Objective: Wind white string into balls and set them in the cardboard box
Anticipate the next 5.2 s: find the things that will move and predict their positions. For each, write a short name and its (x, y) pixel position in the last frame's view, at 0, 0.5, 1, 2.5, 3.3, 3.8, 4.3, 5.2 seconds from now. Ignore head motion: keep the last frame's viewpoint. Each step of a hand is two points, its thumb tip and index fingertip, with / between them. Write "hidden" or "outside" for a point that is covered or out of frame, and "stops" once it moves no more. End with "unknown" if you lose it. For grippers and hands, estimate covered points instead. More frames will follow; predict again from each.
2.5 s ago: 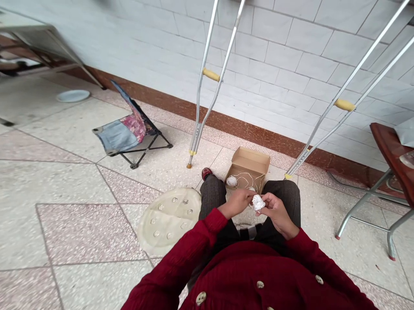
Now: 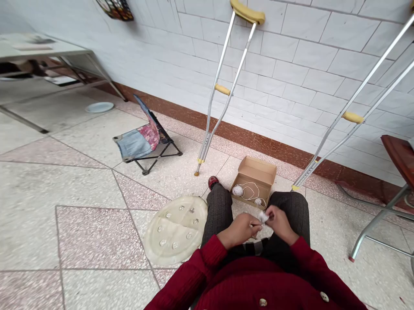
white string ball: (263, 217) (277, 198) (275, 205) (263, 206) (260, 223) (267, 206) (272, 206) (264, 228)
left hand: (261, 227)/(254, 236) (268, 233)/(260, 243) (267, 219)/(261, 230) (262, 202)/(262, 208) (261, 209)/(259, 215) (262, 227)/(255, 237) (268, 223)/(263, 232) (268, 213)/(263, 221)
right hand: (265, 220)/(267, 217) (277, 204)/(282, 201) (274, 208)/(279, 205) (263, 212)/(261, 201) (261, 230)/(262, 223) (269, 214)/(270, 209) (272, 212)/(276, 202) (262, 234)/(262, 225)

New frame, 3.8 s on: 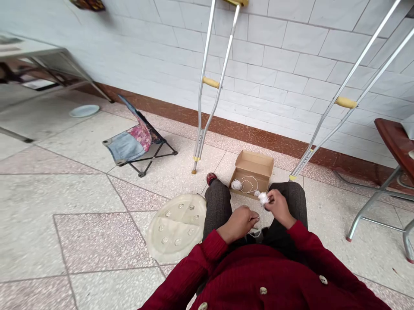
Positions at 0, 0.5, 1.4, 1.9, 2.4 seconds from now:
white string ball: (264, 198) (268, 198) (260, 219) (266, 193) (257, 221)
left hand: (259, 219)/(253, 228) (265, 214)/(260, 223) (264, 204)/(260, 212) (261, 226)/(255, 236) (257, 207)/(251, 216)
right hand: (266, 205)/(266, 200) (267, 203)/(271, 194) (258, 225)/(258, 216) (264, 198)/(267, 197) (256, 228)/(255, 217)

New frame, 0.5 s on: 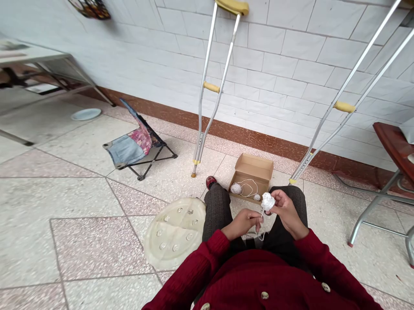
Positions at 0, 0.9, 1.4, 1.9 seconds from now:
white string ball: (268, 202) (260, 224) (266, 197) (257, 226)
left hand: (265, 218)/(261, 228) (264, 209)/(260, 217) (261, 231)/(255, 242) (257, 212)/(251, 221)
right hand: (267, 207)/(271, 198) (259, 230)/(258, 221) (264, 203)/(267, 201) (256, 233)/(255, 222)

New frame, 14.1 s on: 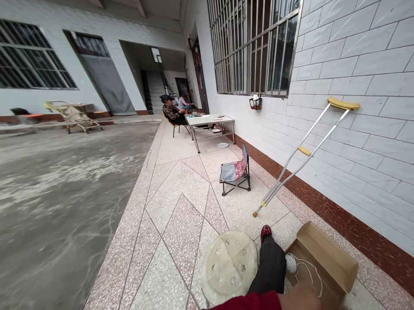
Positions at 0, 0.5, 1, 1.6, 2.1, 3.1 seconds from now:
white string ball: hidden outside (354, 304) (365, 281) (354, 304) (366, 291)

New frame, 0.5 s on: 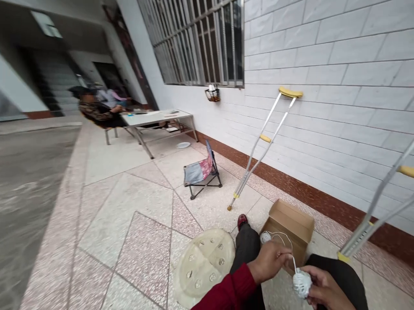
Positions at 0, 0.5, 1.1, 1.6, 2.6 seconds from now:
white string ball: (302, 283) (309, 257) (313, 237) (307, 257) (315, 244)
right hand: (309, 291)/(299, 276) (310, 261)/(307, 255) (312, 239)/(309, 227) (309, 263)/(304, 254) (317, 245)/(314, 234)

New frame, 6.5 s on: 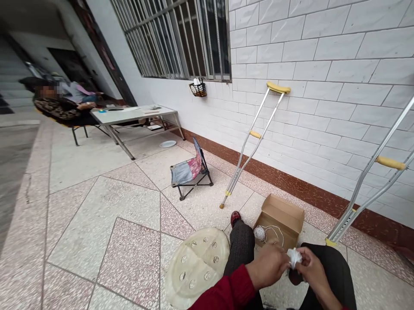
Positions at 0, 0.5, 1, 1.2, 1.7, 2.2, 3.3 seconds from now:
white string ball: (294, 257) (303, 253) (287, 266) (292, 245) (301, 216) (302, 219) (299, 238)
right hand: (292, 260)/(294, 252) (306, 257)/(302, 247) (287, 269)/(286, 258) (292, 251)/(291, 242) (304, 217)/(301, 215) (302, 225)/(304, 217) (301, 245)/(299, 234)

